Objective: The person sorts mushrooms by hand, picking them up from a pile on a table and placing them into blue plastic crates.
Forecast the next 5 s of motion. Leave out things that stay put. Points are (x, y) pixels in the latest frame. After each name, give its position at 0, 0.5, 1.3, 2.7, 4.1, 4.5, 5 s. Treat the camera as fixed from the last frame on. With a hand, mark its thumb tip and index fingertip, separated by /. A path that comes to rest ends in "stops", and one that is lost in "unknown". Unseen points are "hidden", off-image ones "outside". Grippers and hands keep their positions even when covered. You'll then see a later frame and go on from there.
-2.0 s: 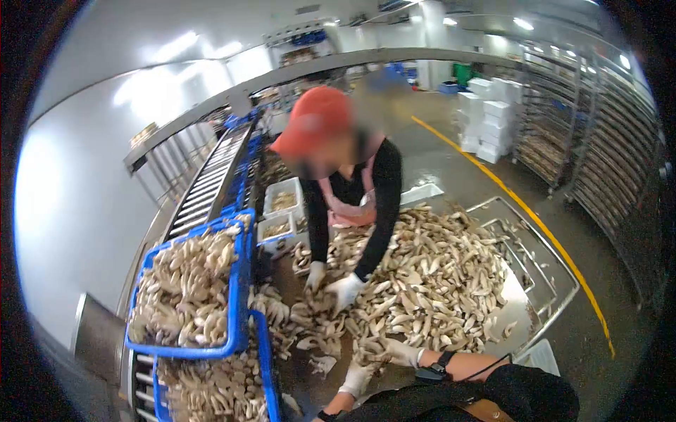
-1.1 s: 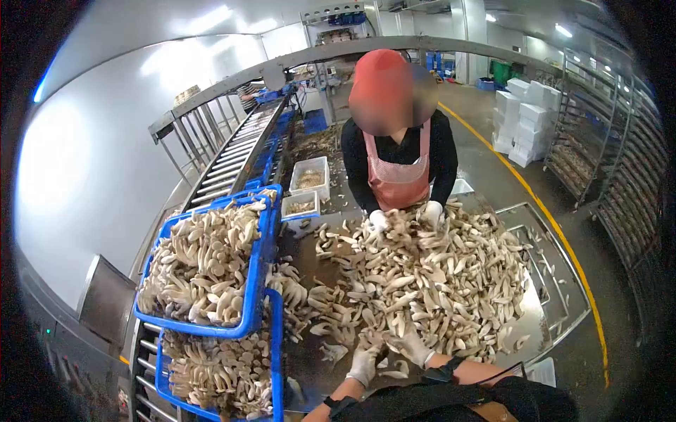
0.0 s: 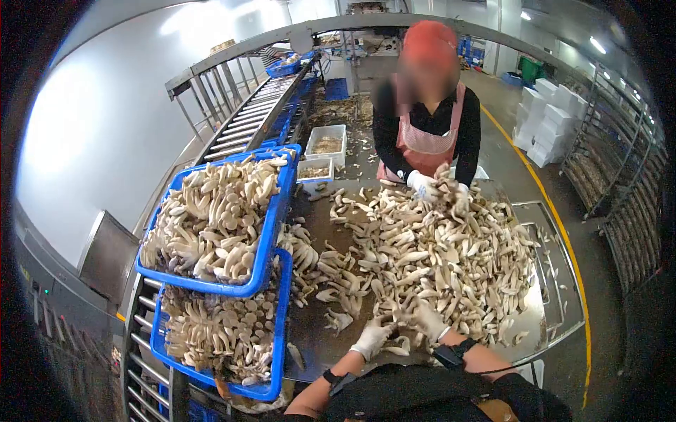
small cluster of pale mushrooms: (338, 320) (338, 320) (338, 320) (383, 340) hidden hidden hidden
left hand: (398, 329)/(399, 320) (395, 332)/(402, 327) (370, 346)/(361, 332) (380, 316)/(396, 317) (363, 314)/(359, 307) (367, 312)/(373, 310) (361, 320)/(367, 317)
right hand: (398, 319)/(400, 301) (399, 317)/(398, 302) (397, 351)/(390, 336) (435, 354)/(435, 343) (368, 323)/(369, 307) (375, 309)/(378, 298) (374, 311)/(371, 308)

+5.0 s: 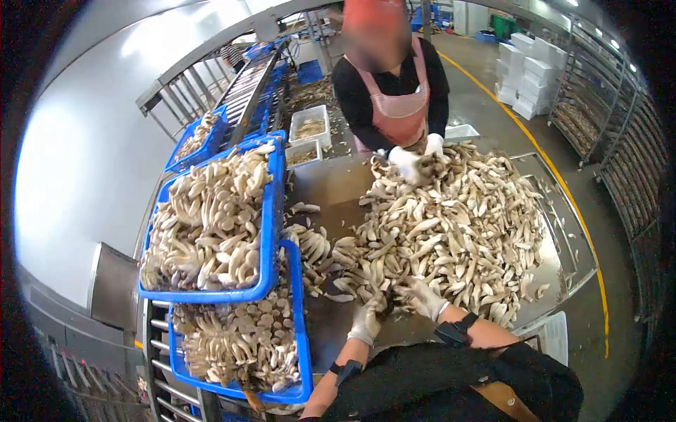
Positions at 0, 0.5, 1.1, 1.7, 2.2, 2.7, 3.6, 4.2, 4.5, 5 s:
cluster of beige mushrooms: hidden hidden (345, 315) (381, 304) (385, 297) hidden hidden hidden hidden hidden
handful of beige mushrooms: hidden hidden hidden hidden hidden hidden (374, 297) (387, 293) (387, 295) (392, 302)
left hand: (383, 300)/(388, 295) (378, 306)/(379, 301) (361, 317)/(347, 309) (379, 305)/(385, 303) (384, 298)/(382, 292) (396, 283)/(387, 278) (363, 309)/(365, 295) (387, 306)/(380, 290) (394, 314)/(382, 294) (399, 319)/(391, 293)
right hand: (395, 288)/(391, 285) (399, 296)/(390, 293) (424, 302)/(421, 292) (390, 306)/(386, 291) (399, 284)/(396, 269) (403, 327)/(402, 326) (382, 289)/(381, 277) (404, 273)/(395, 268) (408, 280)/(398, 278) (409, 291)/(396, 290)

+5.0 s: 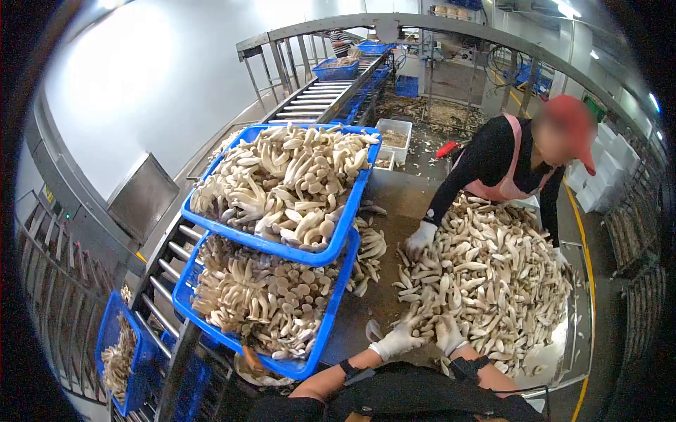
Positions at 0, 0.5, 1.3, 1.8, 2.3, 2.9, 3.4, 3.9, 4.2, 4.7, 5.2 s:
cluster of beige mushrooms: hidden hidden hidden hidden hidden hidden (366, 317) (434, 295) (420, 298) hidden hidden
left hand: (426, 337)/(429, 311) (411, 318)/(419, 316) (415, 315)/(421, 310) (425, 320)/(424, 314) (416, 331)/(419, 319) (377, 320)/(372, 315) (371, 316)/(360, 307) (435, 303)/(425, 293) (412, 299)/(408, 298) (419, 281)/(415, 264) (407, 290)/(409, 280)
right hand: (442, 316)/(432, 311) (420, 328)/(430, 305) (425, 321)/(428, 307) (434, 317)/(439, 301) (423, 323)/(422, 314) (426, 354)/(426, 340) (432, 312)/(427, 310) (443, 295)/(446, 284) (429, 303)/(432, 291) (454, 281)/(451, 279) (453, 285)/(454, 283)

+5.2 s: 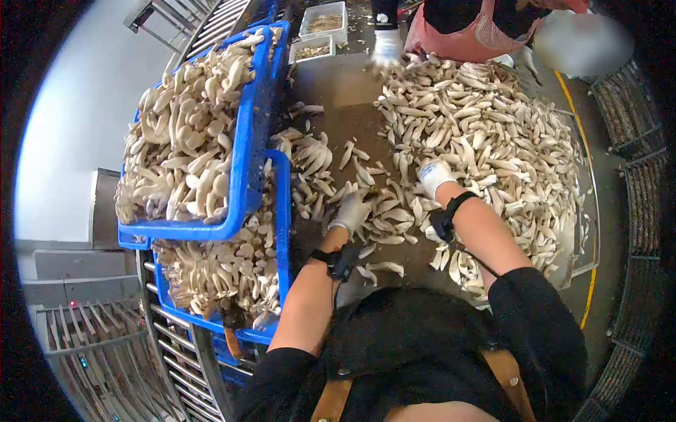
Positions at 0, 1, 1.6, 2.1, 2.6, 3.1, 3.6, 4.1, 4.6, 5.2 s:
cluster of long-stemmed mushrooms: (313, 154) (313, 154) (313, 154) (313, 154) (313, 154) (316, 142) (407, 262) (406, 230) (395, 255) (407, 245)
left hand: (369, 202)/(370, 188) (352, 258)/(333, 232) (386, 255)/(367, 232) (344, 206)/(325, 190) (361, 195)/(343, 182) (323, 191)/(312, 179) (395, 286)/(396, 258) (407, 260)/(405, 247) (382, 276)/(381, 280) (403, 247)/(388, 233)
right hand: (429, 181)/(429, 177) (357, 189)/(348, 180) (527, 284)/(522, 276) (419, 284)/(413, 280) (466, 222)/(465, 212) (326, 147)/(316, 139) (427, 270)/(427, 245) (415, 244)/(420, 227) (406, 257)/(398, 236) (422, 245)/(414, 225)

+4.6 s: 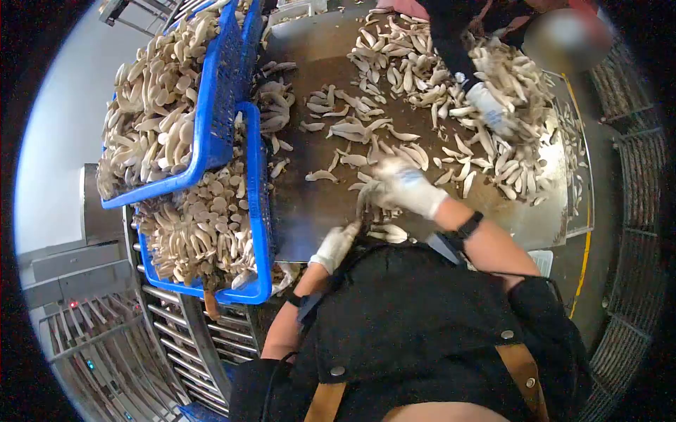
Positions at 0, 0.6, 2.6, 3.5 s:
cluster of long-stemmed mushrooms: (372, 198) (386, 190) (404, 150) (397, 156)
left hand: (359, 221)/(360, 228) (380, 189)/(365, 178) (415, 163)/(393, 134) (388, 165)/(391, 138)
right hand: (382, 196)/(371, 175) (401, 189)/(392, 168) (440, 159)/(430, 138) (419, 164)/(413, 143)

